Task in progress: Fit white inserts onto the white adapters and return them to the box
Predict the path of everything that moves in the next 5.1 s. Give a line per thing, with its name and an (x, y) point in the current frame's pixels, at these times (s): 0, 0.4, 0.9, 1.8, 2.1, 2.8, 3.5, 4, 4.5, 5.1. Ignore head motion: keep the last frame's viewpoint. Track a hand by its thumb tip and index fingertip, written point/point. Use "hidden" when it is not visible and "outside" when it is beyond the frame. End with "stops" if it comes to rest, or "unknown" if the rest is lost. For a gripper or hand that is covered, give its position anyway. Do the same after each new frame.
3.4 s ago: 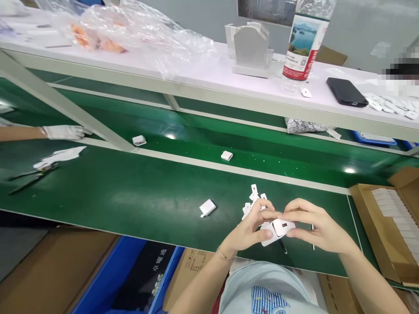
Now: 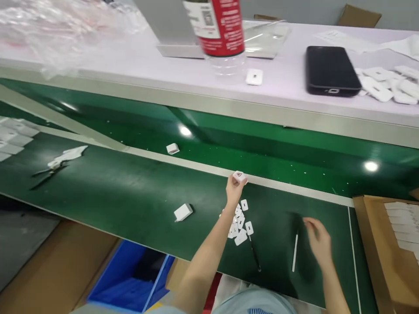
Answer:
white adapter: (239, 177) (201, 221) (153, 265) (182, 294) (193, 297) outside (399, 288) (353, 249) (278, 225) (300, 258)
white slotted insert: hidden hidden (241, 194) (183, 304) (203, 313) outside (330, 228) (352, 195) (344, 186) (337, 286)
left hand: (244, 176)/(241, 173) (192, 233)/(188, 212) (114, 308)/(104, 269) outside/(127, 309) outside outside (321, 260)/(313, 245) (330, 258)/(321, 237) (291, 233)/(282, 217) (309, 289)/(305, 255)
right hand: (308, 224)/(303, 220) (238, 211)/(235, 206) (230, 196)/(231, 191) outside outside/(160, 299) outside (387, 280)/(385, 273) (362, 257)/(349, 240) (337, 178)/(336, 175) (322, 263)/(312, 251)

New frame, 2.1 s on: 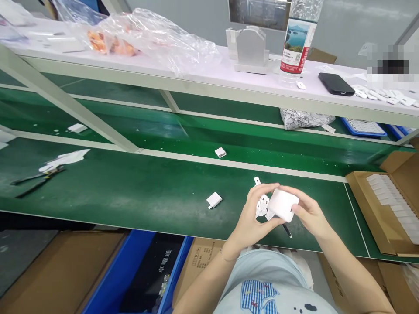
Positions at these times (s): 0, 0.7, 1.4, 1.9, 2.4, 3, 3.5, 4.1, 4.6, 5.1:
white adapter: (283, 205) (329, 200) (375, 203) (354, 196) (309, 187) (338, 185) (347, 198) (330, 203) (334, 198) (337, 201)
white slotted insert: (293, 209) (325, 213) (341, 177) (347, 164) (340, 163) (360, 164) (370, 187) (351, 204) (351, 205) (356, 209)
left hand: (284, 222)/(277, 192) (332, 214)/(328, 190) (341, 197)/(330, 198) (345, 197)/(334, 192) (318, 186)/(306, 183) (344, 189)/(335, 182) (344, 204)/(350, 207) (323, 214)/(339, 211) (332, 206)/(323, 186) (337, 212)/(330, 190)
right hand: (289, 207)/(279, 190) (342, 207)/(327, 206) (378, 202)/(376, 205) (362, 196)/(351, 194) (333, 160)/(332, 159) (346, 180)/(341, 172) (355, 201)/(346, 194) (343, 202)/(332, 196) (342, 209)/(337, 195) (344, 214)/(337, 195)

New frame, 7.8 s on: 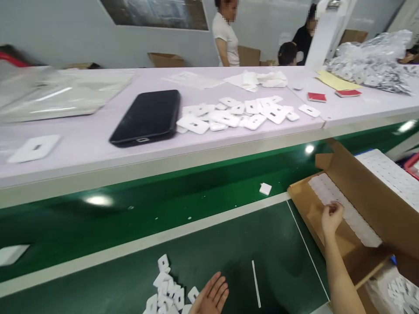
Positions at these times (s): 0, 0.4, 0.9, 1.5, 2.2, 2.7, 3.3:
white adapter: (265, 188) (271, 184) (215, 313) outside outside outside outside
left hand: (211, 280)/(215, 270) outside outside outside unknown
right hand: (319, 200)/(323, 197) (261, 189)/(263, 180) outside outside unknown

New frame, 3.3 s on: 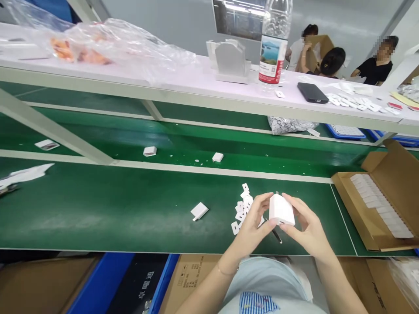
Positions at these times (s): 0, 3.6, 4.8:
white adapter: (217, 157) (267, 162) (240, 206)
left hand: (276, 221)/(274, 195) (272, 159)/(270, 156) (239, 218)/(243, 197)
right hand: (278, 224)/(280, 196) (319, 212)/(311, 222) (265, 207)/(267, 197)

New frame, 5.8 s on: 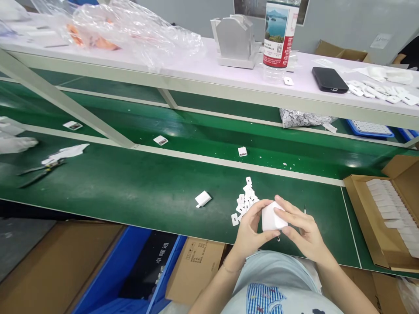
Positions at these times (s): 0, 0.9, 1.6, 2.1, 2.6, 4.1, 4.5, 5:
white adapter: (274, 217) (281, 215) (302, 209) (308, 213) (308, 209) (402, 234) (399, 232) hidden
white adapter: (243, 152) (243, 152) (243, 152) (243, 152) (243, 152) (243, 152) (315, 159) (325, 158)
white slotted insert: (282, 215) (289, 217) (311, 211) hidden hidden hidden hidden hidden
left hand: (278, 233)/(272, 203) (286, 233)/(287, 202) (309, 225)/(301, 193) (311, 230)/(301, 194) (314, 224)/(306, 198) (311, 204)/(314, 208) (311, 165)/(310, 162) (319, 165)/(316, 160)
right hand: (282, 228)/(274, 210) (288, 226)/(285, 198) (300, 226)/(303, 201) (316, 229)/(312, 209) (318, 221)/(307, 211) (407, 241)/(403, 233) (393, 226)/(398, 228) (387, 220)/(384, 224)

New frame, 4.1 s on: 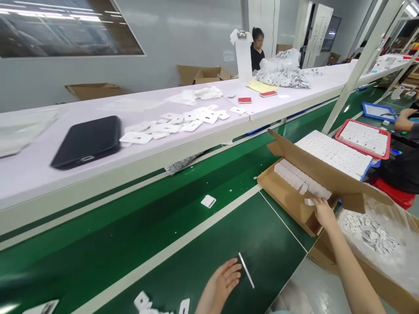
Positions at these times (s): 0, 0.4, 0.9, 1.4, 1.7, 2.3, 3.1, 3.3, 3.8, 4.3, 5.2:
white adapter: (208, 201) (210, 206) (221, 203) outside (194, 310) outside (227, 300) (222, 279) (219, 273) (224, 272) hidden
white adapter: (41, 308) (41, 308) (41, 308) (41, 308) (41, 308) (41, 308) (41, 308) (41, 308) (41, 308) (41, 308) (172, 226)
left hand: (230, 260)/(236, 259) (217, 201)/(218, 195) (224, 195)/(219, 191) outside outside unknown
right hand: (314, 205)/(309, 199) (306, 193)/(309, 190) (297, 198)/(299, 200) (204, 291)/(193, 301) outside unknown

